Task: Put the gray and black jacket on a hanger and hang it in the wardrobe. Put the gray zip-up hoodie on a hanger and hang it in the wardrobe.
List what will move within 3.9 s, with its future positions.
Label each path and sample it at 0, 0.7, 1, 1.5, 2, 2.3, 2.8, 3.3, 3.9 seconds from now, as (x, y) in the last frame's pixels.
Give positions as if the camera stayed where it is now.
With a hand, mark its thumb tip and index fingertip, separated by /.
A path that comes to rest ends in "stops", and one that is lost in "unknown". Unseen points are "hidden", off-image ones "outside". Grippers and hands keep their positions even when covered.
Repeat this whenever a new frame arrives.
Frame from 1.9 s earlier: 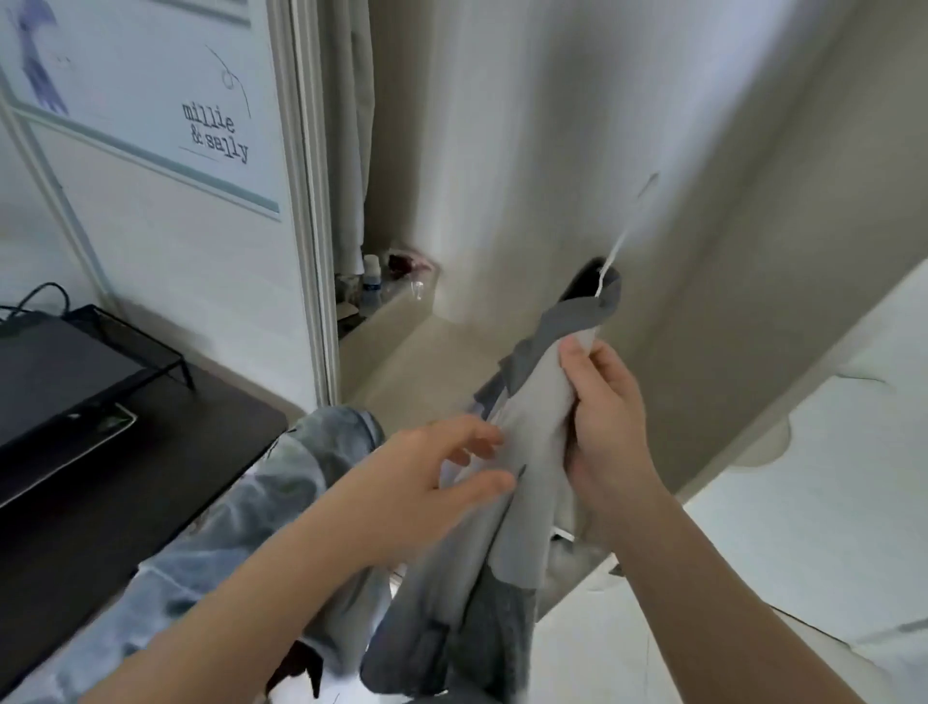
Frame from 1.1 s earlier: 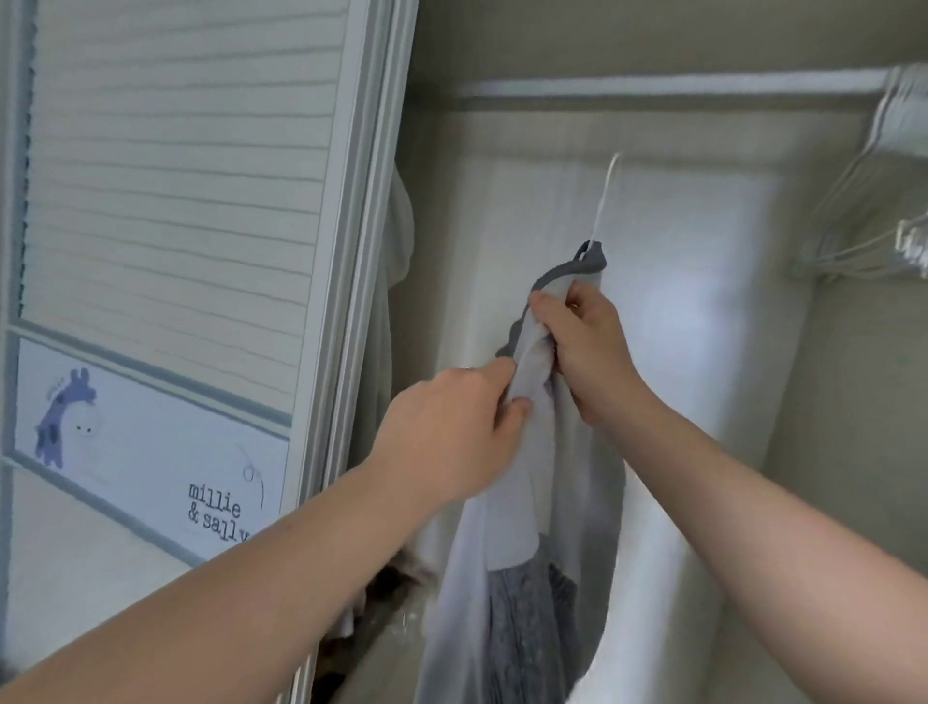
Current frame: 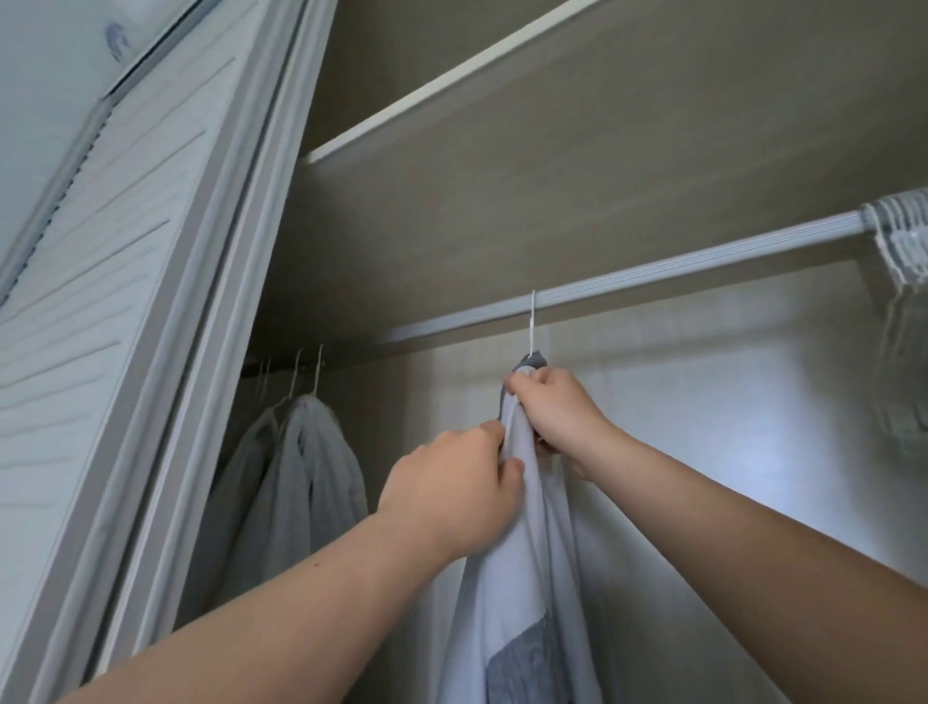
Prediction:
gray and black jacket: (522, 566) (476, 595) (382, 591) (319, 613) outside outside hidden hidden hidden
white wire hanger: (532, 345) (453, 373) (378, 387) (333, 397) (315, 392) (315, 392) hidden hidden hidden
left hand: (520, 456)/(500, 468) (421, 620)/(419, 569) (328, 600)/(332, 570) (290, 598)/(304, 551) outside unknown
right hand: (508, 380)/(531, 396) (440, 442)/(447, 433) (374, 442)/(380, 431) (330, 456)/(335, 431) (315, 564)/(318, 510) unknown

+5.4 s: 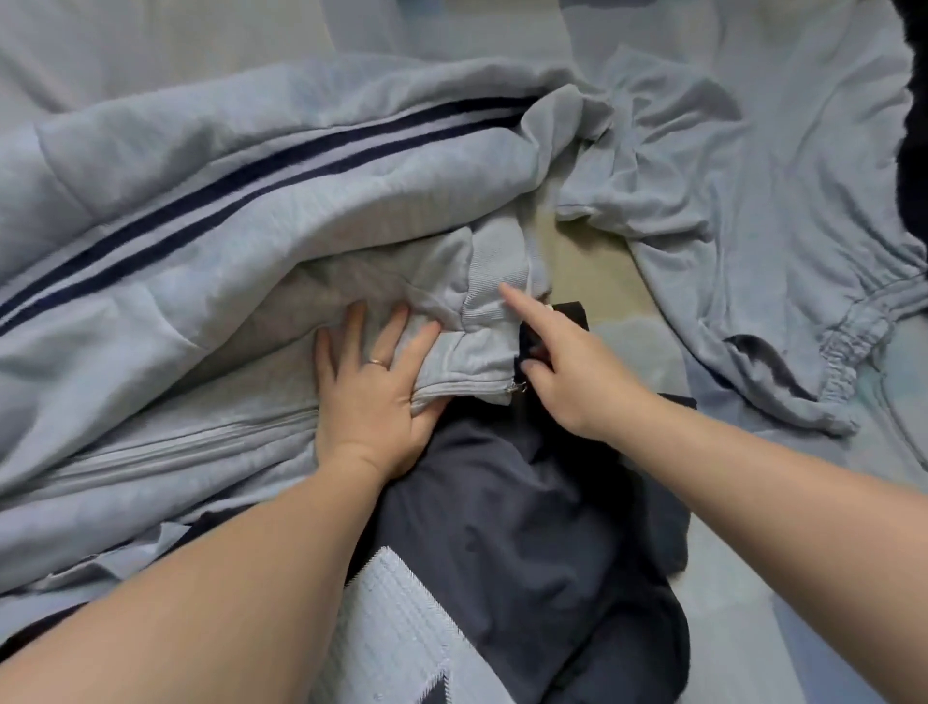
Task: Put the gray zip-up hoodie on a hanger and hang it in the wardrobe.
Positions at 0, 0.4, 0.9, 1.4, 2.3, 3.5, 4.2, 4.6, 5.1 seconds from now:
gray zip-up hoodie with navy stripes: (276, 290) (279, 293) (177, 558) hidden hidden hidden hidden hidden hidden
left hand: (449, 387)/(431, 326) (443, 382)/(429, 322) outside/(505, 614) unknown
right hand: (528, 363)/(498, 286) (517, 304)/(499, 309) (719, 647)/outside unknown

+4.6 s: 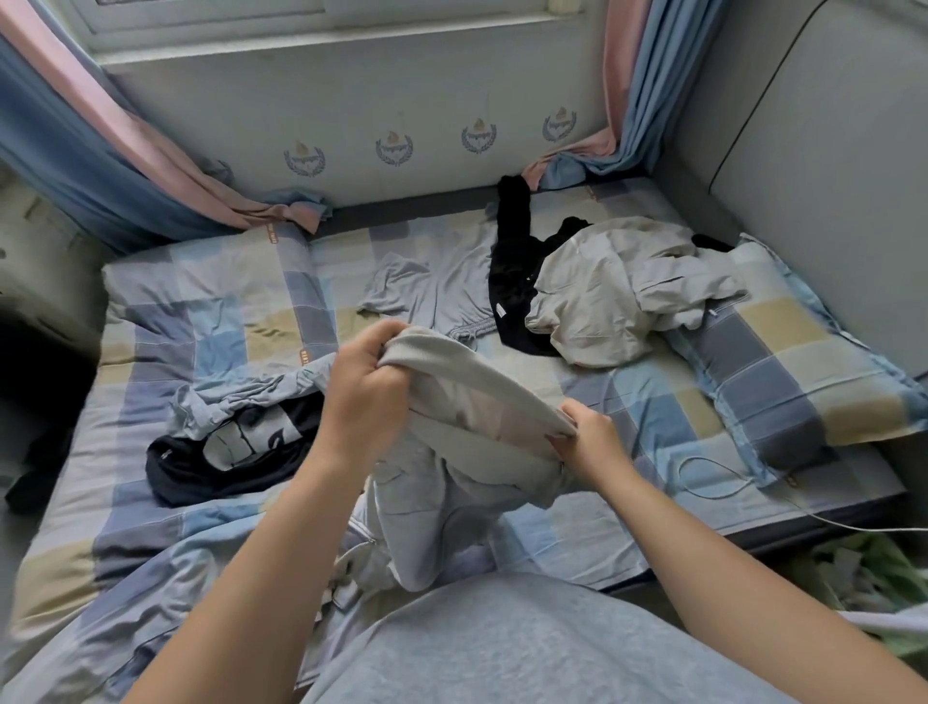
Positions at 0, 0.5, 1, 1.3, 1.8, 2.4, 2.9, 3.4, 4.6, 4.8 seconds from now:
gray zip-up hoodie with navy stripes: (457, 450) (502, 476) (492, 436) (499, 460) (446, 480) (507, 470) (533, 465) (534, 466) (443, 453) (464, 463)
left hand: (399, 371)/(437, 347) (425, 402)/(424, 398) (563, 480)/(541, 444) (461, 427)/(470, 444) (441, 325)/(467, 334) (471, 418)/(462, 386) (490, 463)/(433, 375) (461, 434)/(430, 424) (387, 331)/(397, 323) (491, 414)/(466, 386)
right hand: (552, 432)/(559, 439) (560, 405)/(565, 405) (534, 324)/(540, 324) (563, 328)/(554, 322) (446, 486)/(455, 433) (531, 382)/(520, 388) (575, 364)/(541, 388) (576, 348)/(549, 377) (495, 394)/(500, 419) (515, 370)/(499, 381)

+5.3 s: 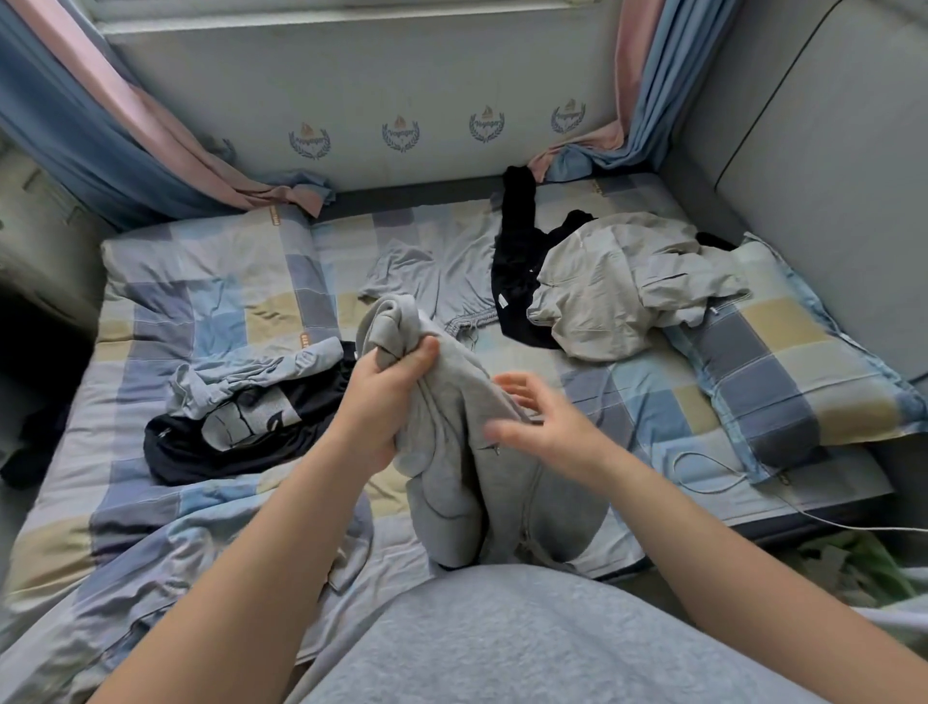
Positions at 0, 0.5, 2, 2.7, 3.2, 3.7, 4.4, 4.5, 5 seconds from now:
gray zip-up hoodie with navy stripes: (471, 450) (480, 435) (481, 486) (496, 474) (501, 488) (486, 469) (489, 463) (482, 467) (506, 477)
left hand: (437, 343)/(441, 346) (420, 357)/(404, 339) (446, 413)/(456, 405) (402, 423)/(415, 421) (414, 408)/(438, 421) (409, 405)/(440, 399) (437, 391)/(469, 399) (410, 381)/(452, 392) (452, 446)/(452, 450)
right hand: (479, 431)/(486, 384) (545, 388)/(535, 384) (488, 421)/(496, 408) (586, 409)/(579, 403) (605, 394)/(566, 412) (589, 431)/(571, 404) (543, 434)/(532, 437) (550, 437)/(531, 439) (565, 454)/(545, 446)

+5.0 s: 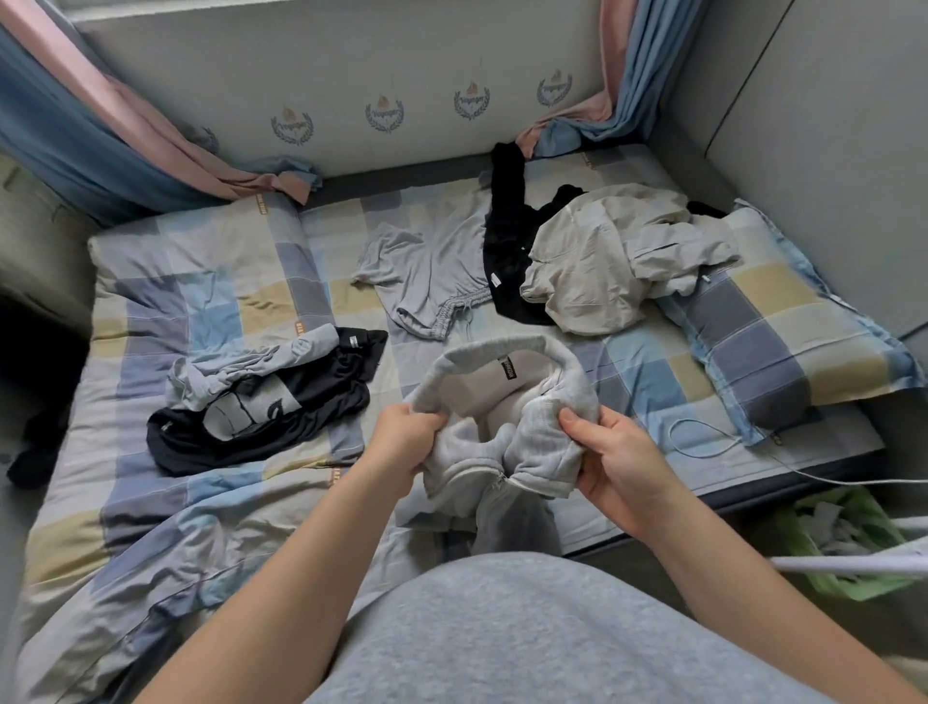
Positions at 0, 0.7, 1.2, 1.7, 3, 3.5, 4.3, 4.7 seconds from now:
gray zip-up hoodie with navy stripes: (500, 443) (497, 597) outside hidden hidden hidden hidden hidden
left hand: (447, 418)/(448, 422) (503, 507)/(475, 544) outside unknown
right hand: (556, 415)/(536, 410) (589, 678)/(577, 664) outside unknown

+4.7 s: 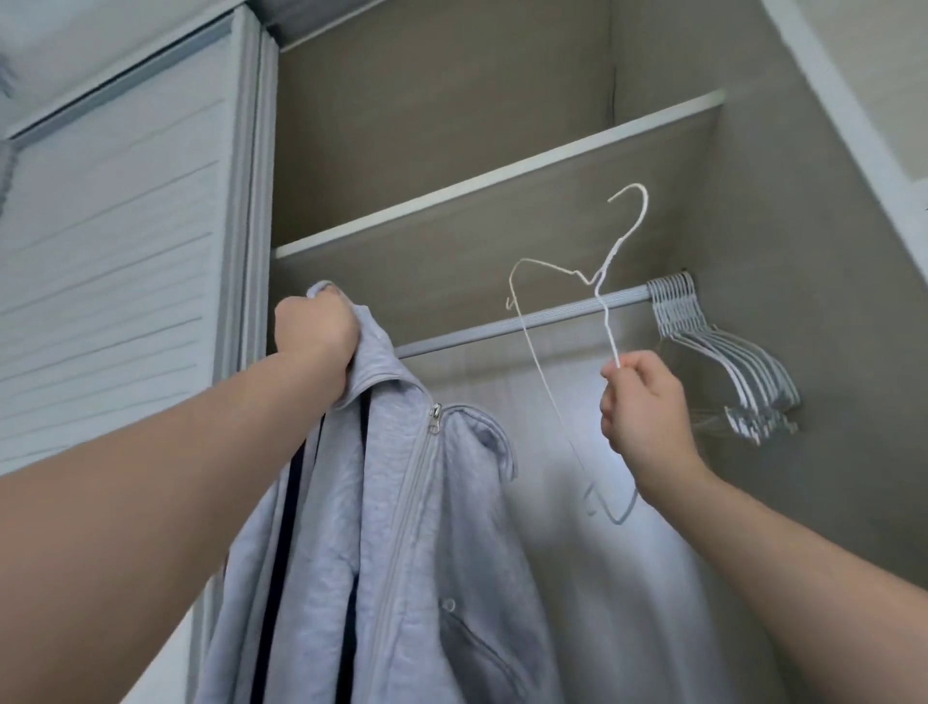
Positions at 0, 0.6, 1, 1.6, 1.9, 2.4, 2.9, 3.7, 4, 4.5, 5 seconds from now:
gray zip-up hoodie with navy stripes: (384, 537) outside hidden hidden hidden hidden hidden hidden hidden hidden hidden
left hand: (328, 293)/(324, 306) outside unknown
right hand: (607, 374)/(608, 379) (583, 224)/(578, 250) unknown

